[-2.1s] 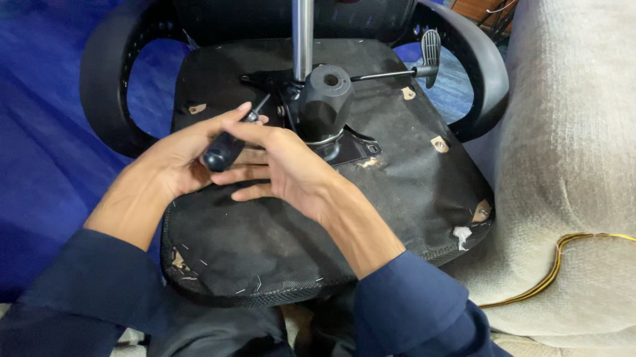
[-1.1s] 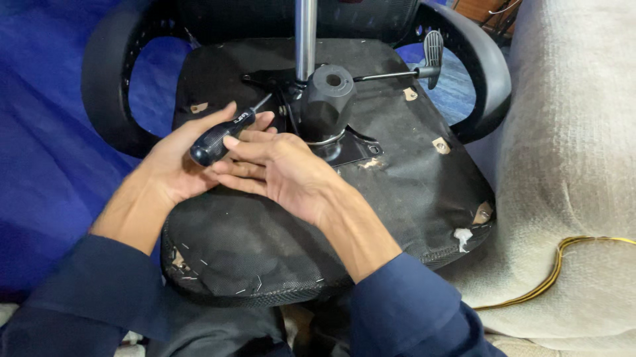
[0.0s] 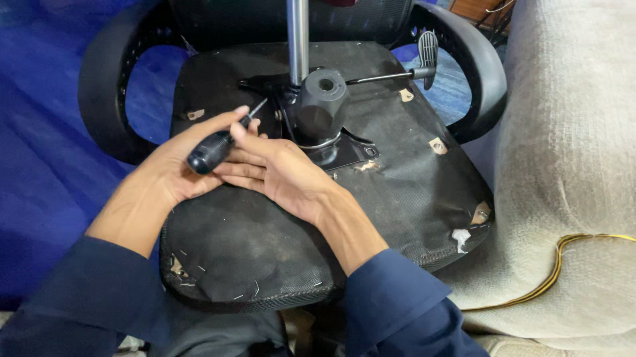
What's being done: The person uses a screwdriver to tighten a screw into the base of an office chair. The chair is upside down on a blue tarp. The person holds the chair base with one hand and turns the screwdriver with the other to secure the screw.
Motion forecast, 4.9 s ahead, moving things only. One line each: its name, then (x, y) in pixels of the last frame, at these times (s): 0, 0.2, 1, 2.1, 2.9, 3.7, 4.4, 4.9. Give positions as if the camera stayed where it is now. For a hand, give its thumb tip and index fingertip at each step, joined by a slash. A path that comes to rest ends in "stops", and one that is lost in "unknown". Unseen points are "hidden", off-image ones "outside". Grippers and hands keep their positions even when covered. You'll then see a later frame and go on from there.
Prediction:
black-handled screwdriver: (225, 141) (232, 142) (232, 145) (233, 156) (264, 128) (299, 157) (307, 181) (304, 180)
left hand: (241, 111)/(251, 125) (245, 109)/(253, 126) (226, 113)/(260, 127) (243, 116)/(260, 128) (246, 125)/(258, 125) (282, 132)/(277, 137) (286, 147)/(271, 119) (277, 145)/(272, 121)
right hand: (243, 132)/(222, 150) (235, 136)/(223, 156) (236, 148)/(221, 143) (217, 149)/(220, 173) (267, 163)/(265, 140) (302, 171)/(302, 169) (317, 195)/(318, 175) (301, 200)/(312, 173)

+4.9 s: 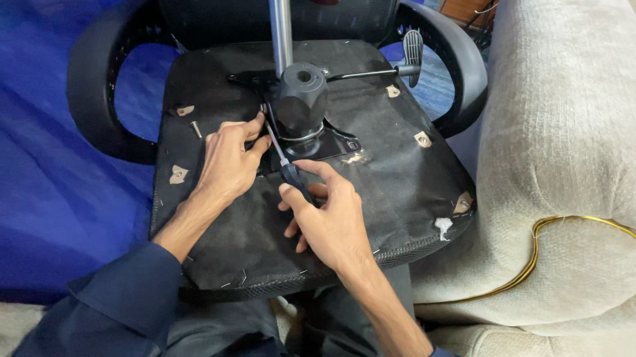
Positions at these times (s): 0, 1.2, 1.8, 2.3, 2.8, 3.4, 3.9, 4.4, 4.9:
black-handled screwdriver: (288, 171) (321, 111) (326, 118) (343, 123) (345, 126) (331, 121) (329, 118) (335, 130) (322, 138)
silver screw: (196, 129) (196, 129) (196, 129) (196, 129) (196, 129) (230, 146) (263, 162) (256, 151) (258, 159)
left hand: (265, 140)/(260, 116) (266, 156)/(267, 127) (266, 159)/(266, 125) (265, 156)/(261, 123) (207, 133)/(186, 108) (228, 132)/(219, 124) (266, 157)/(263, 147) (260, 143)/(258, 134) (260, 148)/(261, 142)
right hand: (284, 189)/(297, 164) (320, 115)/(356, 91) (319, 121)/(365, 90) (354, 122)/(395, 100) (361, 115)/(394, 99) (327, 116)/(373, 93) (305, 125)/(383, 86) (341, 115)/(361, 94) (333, 115)/(333, 111)

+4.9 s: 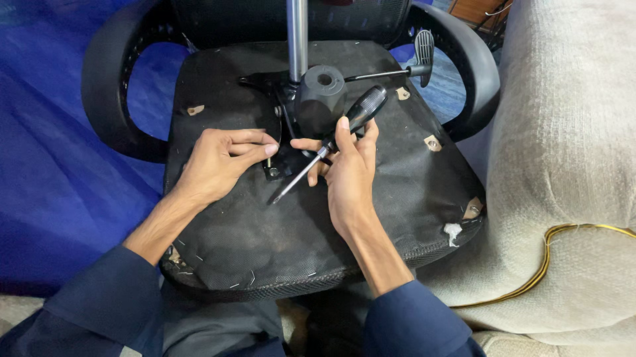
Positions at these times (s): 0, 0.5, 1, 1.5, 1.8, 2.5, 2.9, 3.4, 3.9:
black-handled screwdriver: (334, 141) (337, 143) (350, 138) (343, 117) (330, 110) (298, 93) (294, 95) (278, 90) (282, 99)
left hand: (271, 150)/(271, 144) (274, 156)/(274, 148) (280, 177)/(278, 161) (275, 178)/(275, 162) (276, 183)/(274, 166) (275, 159)/(277, 149) (277, 158)/(283, 146) (271, 152)/(276, 145) (273, 151)/(272, 141)
right hand: (347, 118)/(345, 114) (349, 122)/(355, 109) (352, 125)/(390, 108) (332, 124)/(392, 88) (315, 121)/(374, 81) (276, 116)/(336, 63) (287, 114)/(300, 79) (280, 114)/(289, 88) (259, 124)/(292, 88)

